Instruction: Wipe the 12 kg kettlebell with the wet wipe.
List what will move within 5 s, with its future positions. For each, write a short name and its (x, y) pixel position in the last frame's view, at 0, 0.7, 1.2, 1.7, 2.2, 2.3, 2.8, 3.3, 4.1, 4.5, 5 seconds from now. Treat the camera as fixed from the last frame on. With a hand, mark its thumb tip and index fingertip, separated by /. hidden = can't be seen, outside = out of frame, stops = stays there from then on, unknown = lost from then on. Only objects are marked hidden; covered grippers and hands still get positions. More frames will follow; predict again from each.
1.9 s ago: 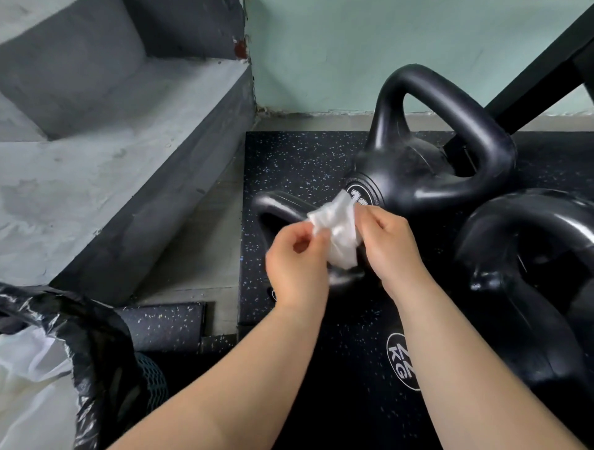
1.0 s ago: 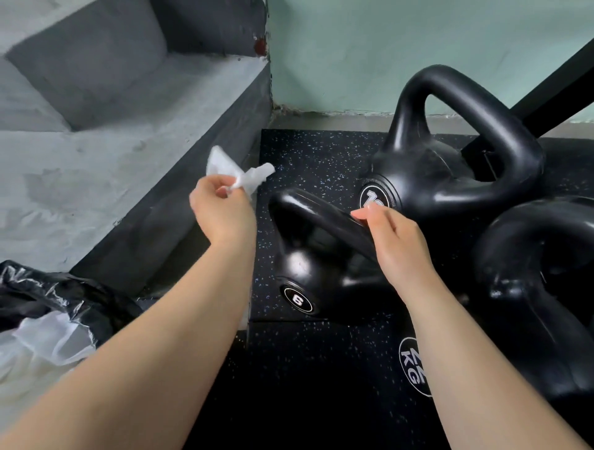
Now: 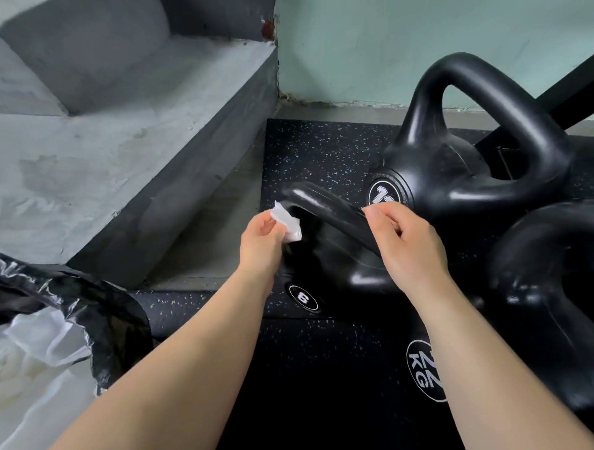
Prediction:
white wet wipe: (287, 223) (286, 215) (381, 225) (415, 252) (408, 293) (404, 293) (412, 262) (424, 272) (347, 250) (382, 281) (410, 320)
left hand: (285, 233)/(294, 219) (274, 214)/(284, 194) (380, 229)/(376, 220) (359, 221)/(356, 206) (356, 221)/(355, 204) (357, 221)/(355, 204) (354, 223)/(354, 203) (406, 290)/(394, 261) (360, 254)/(355, 254) (374, 291)/(387, 289) (413, 331)/(422, 341)
right hand: (365, 206)/(360, 220) (380, 198)/(357, 209) (374, 242)/(377, 208) (428, 264)/(427, 266) (410, 291)/(402, 272) (401, 292)/(402, 273) (407, 266)/(412, 241) (433, 259)/(418, 259) (424, 248)/(397, 238) (444, 248)/(400, 235) (437, 245)/(398, 233)

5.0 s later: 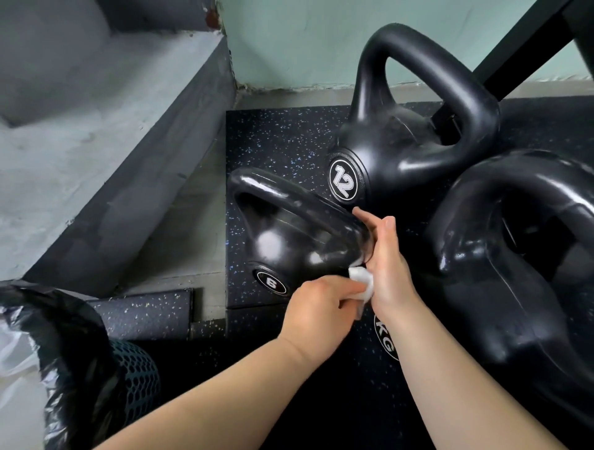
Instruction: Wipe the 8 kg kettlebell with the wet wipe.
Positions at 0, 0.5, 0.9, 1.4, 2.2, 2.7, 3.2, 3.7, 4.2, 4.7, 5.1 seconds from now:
white wet wipe: (361, 285) (368, 170) (516, 1) outside (445, 39) (429, 55) (420, 38) (467, 77) (468, 73) (388, 95) (423, 95)
left hand: (363, 295)/(373, 304) (365, 180)/(377, 155) (345, 169)/(318, 198) (525, 8)/outside (478, 52)/(436, 38) (427, 41)/(416, 51) (420, 19)/(412, 33) (475, 69)/(471, 79) (473, 50)/(460, 64) (383, 93)/(395, 79) (424, 87)/(436, 83)
right hand: (379, 211)/(345, 205) (363, 184)/(371, 148) (540, 19)/outside outside (474, 102)/(470, 75) (465, 126)/(458, 110) (463, 127)/(459, 112) (463, 124)/(467, 108) (465, 126)/(465, 116) (465, 89)/(465, 62) (467, 93)/(469, 62)

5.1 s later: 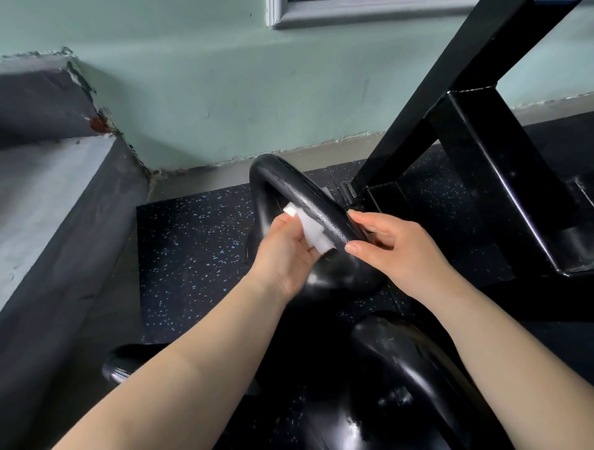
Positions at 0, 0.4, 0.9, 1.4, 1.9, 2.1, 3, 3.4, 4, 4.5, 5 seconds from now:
white wet wipe: (310, 227) (292, 209) (287, 201) (332, 252) (300, 213) (331, 258) (287, 199) (334, 229) (307, 170) (375, 232) (384, 242)
left hand: (310, 218)/(320, 215) (288, 192)/(301, 192) (283, 190)/(292, 187) (323, 241)/(321, 241) (296, 201)/(304, 195) (327, 244)/(321, 242) (280, 205)/(289, 197) (327, 239)/(339, 229) (292, 174)/(299, 153) (364, 237)/(371, 245) (363, 243)/(374, 255)
right hand: (343, 241)/(343, 201) (342, 245)/(339, 205) (341, 245)/(338, 205) (343, 245)/(339, 206) (342, 245)/(339, 204) (343, 244)/(340, 203) (343, 243)/(340, 203) (345, 243)/(341, 204) (345, 249)/(339, 212) (348, 255)/(356, 239) (349, 258)/(364, 224)

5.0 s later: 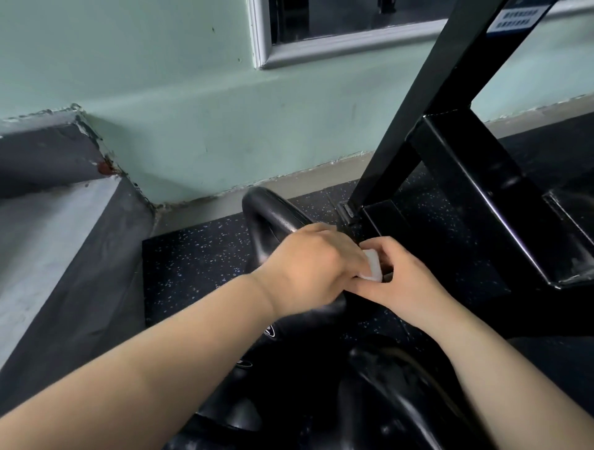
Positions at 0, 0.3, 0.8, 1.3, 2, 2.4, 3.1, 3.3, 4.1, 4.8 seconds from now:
white wet wipe: (370, 265) (291, 194) (246, 237) (279, 240) (289, 247) (332, 294) (343, 314) (342, 312) (381, 297) (378, 289)
left hand: (349, 268)/(362, 278) (270, 202)/(284, 196) (247, 244)/(251, 234) (277, 236)/(279, 237) (284, 243)/(294, 255) (331, 298)/(328, 315) (333, 300)/(354, 314) (337, 311)/(368, 329) (336, 272)/(318, 230) (317, 269)/(317, 229)
right hand: (337, 283)/(351, 247) (339, 283)/(343, 245) (339, 282)/(343, 271) (337, 282)/(340, 271) (337, 282)/(339, 274) (338, 280)/(341, 272) (347, 318)/(380, 315) (346, 318)/(382, 326) (378, 286)/(360, 294) (377, 279)/(351, 274)

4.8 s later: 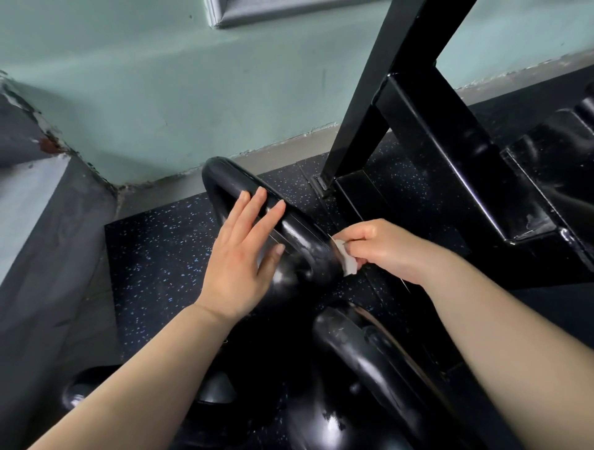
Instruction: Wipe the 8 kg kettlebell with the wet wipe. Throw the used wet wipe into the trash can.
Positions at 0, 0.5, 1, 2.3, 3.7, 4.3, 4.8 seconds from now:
white wet wipe: (345, 257) (341, 241) (226, 165) (207, 218) hidden hidden hidden
left hand: (281, 240)/(279, 198) (282, 232)/(282, 189) (215, 159)/(214, 155) (214, 206)/(222, 202) unknown
right hand: (344, 247)/(319, 244) (345, 241)/(320, 236) (275, 161)/(281, 144) (261, 198)/(269, 181) unknown

